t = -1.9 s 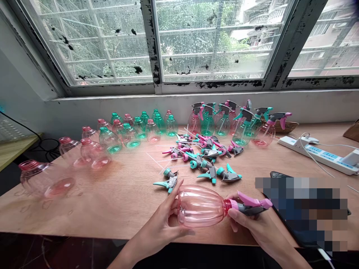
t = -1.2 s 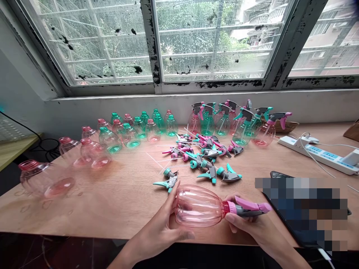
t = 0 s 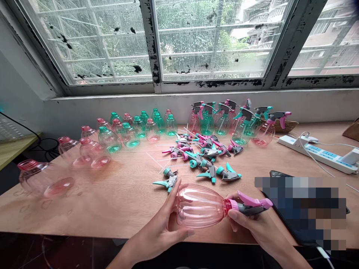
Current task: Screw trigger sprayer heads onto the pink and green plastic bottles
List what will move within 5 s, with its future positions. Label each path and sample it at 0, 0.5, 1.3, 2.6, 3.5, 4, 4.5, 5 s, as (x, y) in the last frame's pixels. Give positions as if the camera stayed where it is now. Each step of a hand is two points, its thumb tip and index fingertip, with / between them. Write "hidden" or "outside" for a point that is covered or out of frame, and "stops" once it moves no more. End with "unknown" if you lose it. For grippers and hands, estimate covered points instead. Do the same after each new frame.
right hand: (228, 209)/(225, 207) (228, 208)/(226, 210) (227, 209)/(225, 208) (227, 209)/(226, 211) (226, 209)/(226, 211) (227, 209)/(226, 209) (227, 209)/(230, 216) (227, 209)/(227, 210)

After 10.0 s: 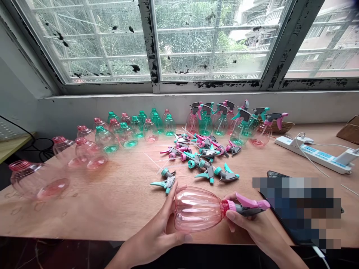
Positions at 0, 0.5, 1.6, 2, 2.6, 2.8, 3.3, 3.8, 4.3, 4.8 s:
left hand: (189, 236)/(175, 181) (191, 244)/(176, 181) (190, 230)/(179, 181) stops
right hand: (225, 210)/(224, 211) (226, 208)/(223, 209) (225, 207)/(223, 209) (226, 206)/(223, 209) (226, 207)/(223, 209) (226, 208)/(223, 211) (226, 208)/(229, 222) (226, 208)/(224, 212) (226, 208)/(223, 211) (227, 208)/(223, 209)

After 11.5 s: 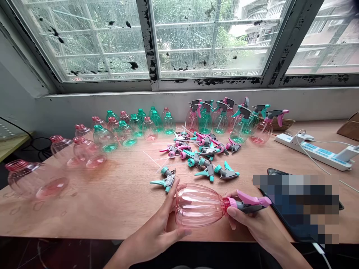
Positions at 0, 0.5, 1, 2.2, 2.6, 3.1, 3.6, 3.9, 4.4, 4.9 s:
right hand: (226, 206)/(228, 213) (225, 207)/(225, 212) (225, 208)/(225, 213) (227, 207)/(225, 210) (226, 208)/(225, 212) (227, 206)/(227, 213) (228, 207)/(230, 219) (227, 207)/(231, 221) (227, 207)/(224, 202) (227, 208)/(231, 221)

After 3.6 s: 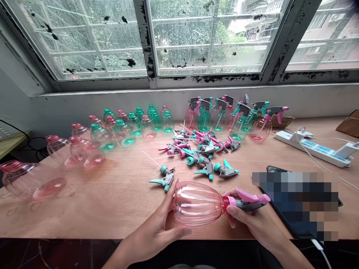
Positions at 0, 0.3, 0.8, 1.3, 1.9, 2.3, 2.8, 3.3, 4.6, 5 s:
right hand: (227, 205)/(229, 217) (226, 205)/(230, 220) (226, 206)/(223, 201) (226, 206)/(230, 219) (226, 206)/(227, 217) (226, 207)/(230, 221) (226, 207)/(234, 226) (226, 207)/(234, 226) (226, 207)/(222, 202) (226, 208)/(234, 227)

